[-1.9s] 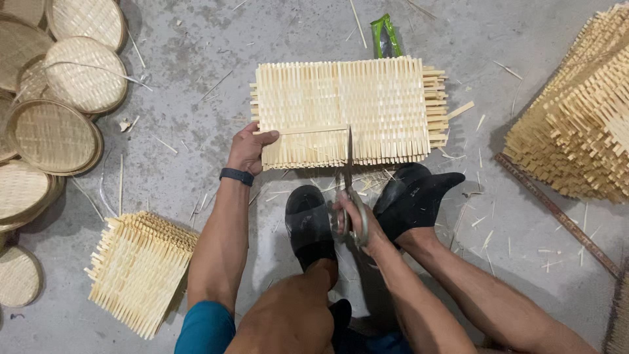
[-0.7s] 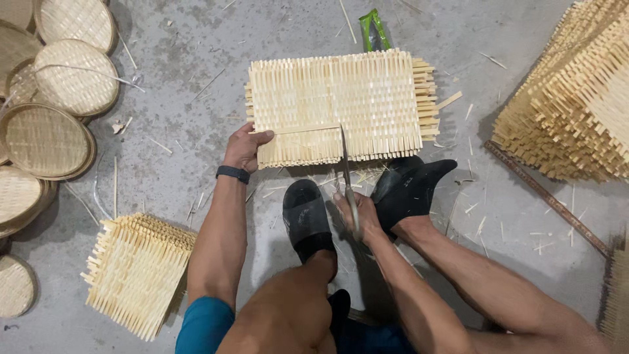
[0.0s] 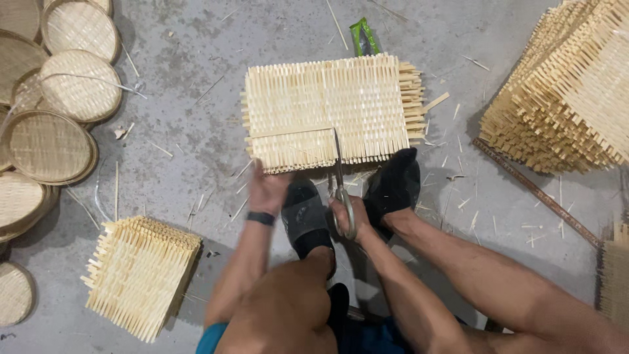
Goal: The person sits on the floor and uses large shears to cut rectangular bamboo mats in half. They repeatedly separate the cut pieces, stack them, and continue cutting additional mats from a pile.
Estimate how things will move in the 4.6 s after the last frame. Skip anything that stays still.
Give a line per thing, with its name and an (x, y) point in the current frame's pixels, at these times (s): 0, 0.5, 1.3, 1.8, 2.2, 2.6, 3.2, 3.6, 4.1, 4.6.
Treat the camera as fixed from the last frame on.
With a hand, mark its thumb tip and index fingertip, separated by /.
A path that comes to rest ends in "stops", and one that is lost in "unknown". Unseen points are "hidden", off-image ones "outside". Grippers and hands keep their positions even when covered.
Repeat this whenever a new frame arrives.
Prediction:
large metal shears: (341, 187) (338, 183) (336, 169) (338, 150) (335, 143) (334, 159) (338, 234) (351, 229) (345, 231) (345, 231)
woven bamboo mat: (326, 112) (321, 124) (323, 123) (293, 129) (291, 130) (287, 129) (271, 105) (303, 120) (330, 129) (384, 119)
left hand: (257, 160)/(272, 151) (309, 159)/(312, 159) (309, 158)/(311, 157) (310, 158)/(312, 154) (309, 158)/(309, 154) (304, 159)/(304, 154) (270, 162)/(258, 142) (282, 166)/(278, 144) (298, 162)/(300, 136) (323, 112)/(321, 118)
right hand: (331, 199)/(337, 212) (330, 189)/(333, 203) (330, 181)/(332, 187) (335, 160)/(329, 165) (334, 153)/(334, 169) (328, 161)/(329, 169) (353, 235)/(353, 214) (369, 252)/(371, 223) (372, 176)/(401, 143) (385, 152)/(388, 144)

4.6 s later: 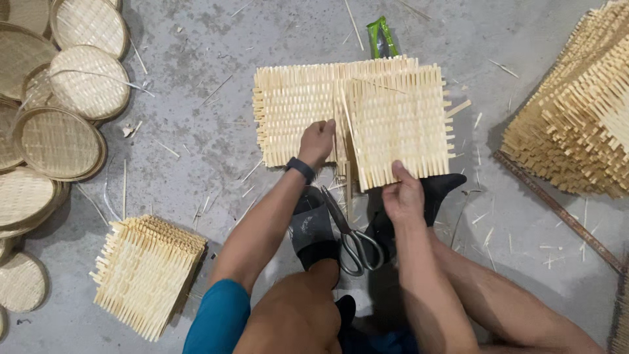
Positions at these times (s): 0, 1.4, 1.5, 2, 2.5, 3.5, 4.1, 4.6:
thin bamboo measuring strip: (348, 187) (390, 182) (384, 180) (304, 198) (323, 208) (344, 183) (336, 175) (385, 162)
woven bamboo mat: (398, 128) (248, 89) (243, 99) (229, 144) (91, 280) (137, 284) stops
woven bamboo mat: hidden (351, 111) (351, 111) (351, 111) (351, 111) (348, 108) (351, 107) (387, 106)
left hand: (333, 118)/(331, 123) (247, 129)/(254, 110) (242, 136)/(262, 119) (240, 151)/(281, 148) (130, 305)/(132, 297) (268, 157)/(253, 146) (283, 145)/(272, 143) (286, 149)/(275, 143)
right hand: (397, 162)/(400, 154) (381, 195)/(374, 196) (371, 190)/(369, 187) (320, 203)/(316, 198) (346, 211)/(343, 212) (354, 190)/(345, 203) (350, 175)/(344, 188) (386, 154)/(390, 153)

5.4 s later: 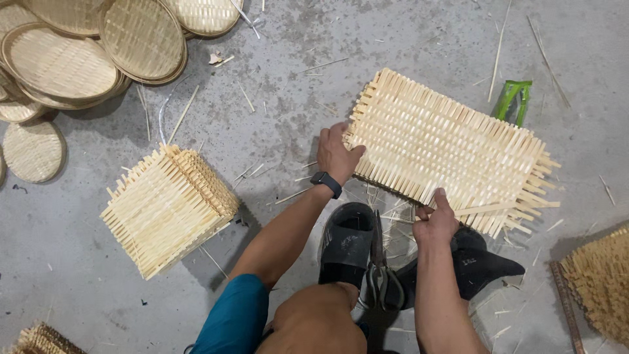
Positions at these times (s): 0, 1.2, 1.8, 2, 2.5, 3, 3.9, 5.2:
thin bamboo measuring strip: (472, 211) (479, 239) (477, 253) (510, 274) (489, 229) (488, 206) (385, 203) (363, 172)
woven bamboo mat: (447, 152) (480, 176) (480, 176) (487, 181) (488, 153) (472, 144) (411, 164) (399, 163)
left hand: (362, 148)/(346, 127) (407, 204)/(402, 182) (394, 208)/(390, 186) (405, 210)/(402, 180) (388, 138)/(379, 117) (384, 130)/(372, 106) (338, 171)/(335, 157) (338, 161)/(334, 155)
right hand: (440, 189)/(440, 195) (473, 236)/(451, 228) (472, 236)/(451, 234) (492, 258)/(486, 240) (465, 198)/(463, 203) (451, 185)/(450, 188) (406, 228)/(410, 213) (370, 296)/(391, 279)

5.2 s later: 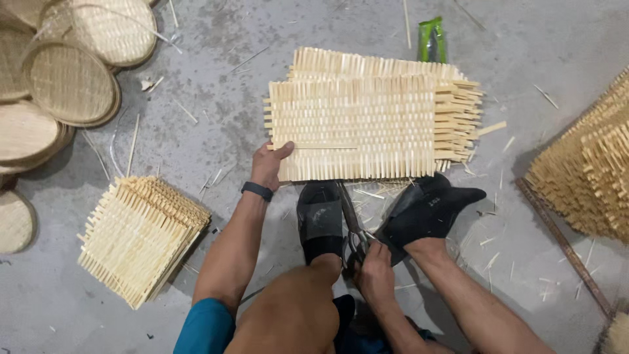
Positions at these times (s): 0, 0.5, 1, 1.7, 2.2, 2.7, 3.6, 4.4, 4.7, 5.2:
large metal shears: (355, 234) (359, 248) (359, 220) (352, 205) (352, 211) (353, 192) (368, 185) (362, 144) (350, 162) (345, 207)
woven bamboo mat: (354, 130) (360, 131) (356, 129) (348, 131) (355, 134) (359, 133) (361, 135) (325, 132) (307, 124) (341, 149)
left hand: (290, 144)/(287, 139) (295, 143)/(294, 138) (284, 136)/(281, 134) (282, 142)/(276, 137) (327, 158)/(333, 156) (331, 155)/(333, 153) (331, 159)/(333, 157) (332, 161)/(334, 154) (317, 154)/(323, 151) (315, 182)/(311, 148)
right hand: (357, 260)/(371, 238) (367, 280)/(375, 269) (354, 229)/(351, 236) (342, 217)/(343, 224) (340, 220)/(343, 235) (343, 197)/(342, 209) (360, 198)/(355, 205) (352, 154)/(352, 164) (343, 180)/(349, 186) (388, 202)/(416, 185)

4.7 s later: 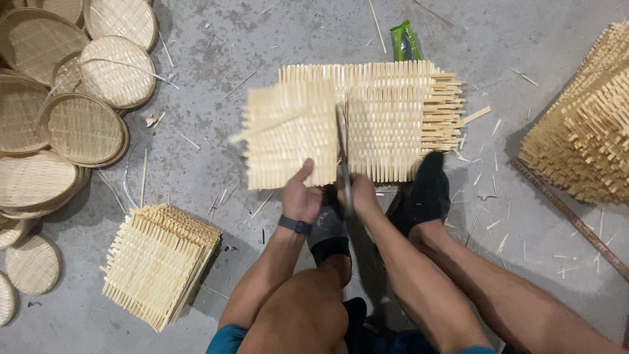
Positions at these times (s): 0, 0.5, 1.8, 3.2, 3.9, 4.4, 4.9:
large metal shears: (345, 167) (347, 213) stops
thin bamboo measuring strip: (270, 125) (270, 125) hidden (412, 178) (399, 197) (387, 199) (355, 177)
woven bamboo mat: (291, 135) (320, 151) (389, 135) (322, 198) (130, 281) (153, 279) (153, 279)
woven bamboo mat: hidden hidden hidden (313, 120) (313, 120) (313, 120) (326, 118)
left hand: (307, 162)/(314, 159) (305, 187)/(299, 156) (359, 139)/(342, 134) (265, 216)/(265, 201) (156, 302)/(156, 294) (207, 257)/(222, 258) (260, 134)/(255, 133)
right hand: (339, 185)/(347, 190) (375, 196)/(400, 176) (393, 164)/(400, 161) (399, 174)/(386, 177) (396, 188)/(384, 190) (379, 195)/(379, 205) (338, 181)/(337, 194)

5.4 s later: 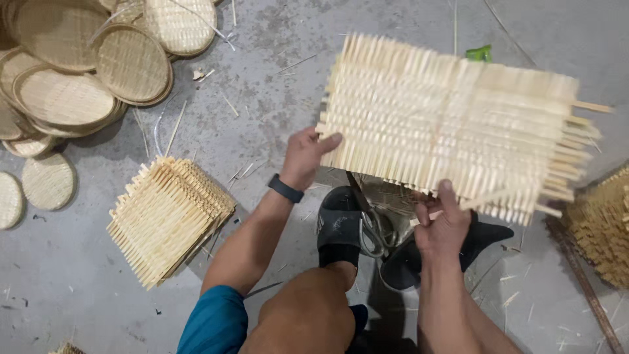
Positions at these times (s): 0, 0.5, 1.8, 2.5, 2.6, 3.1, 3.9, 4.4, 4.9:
thin bamboo measuring strip: (464, 206) (426, 201) (449, 195) (451, 216) (472, 233) (451, 206) (450, 199) (446, 221) (454, 212)
woven bamboo mat: (447, 128) (411, 133) (412, 130) (473, 170) (480, 161) (420, 130) (408, 126) (477, 178) (430, 132)
left hand: (338, 136)/(337, 133) (333, 160)/(323, 149) (338, 146)/(329, 141) (391, 201)/(392, 185) (386, 191)/(383, 167) (340, 141)/(332, 130) (342, 139)/(335, 128) (392, 202)/(396, 180) (350, 141)/(339, 128)
right hand: (445, 183)/(438, 189) (411, 186)/(405, 189) (421, 174)/(423, 179) (459, 202)/(441, 196) (482, 216)/(469, 206) (430, 177)/(429, 184) (424, 175)/(421, 183) (465, 209)/(448, 190) (441, 185)/(437, 189)

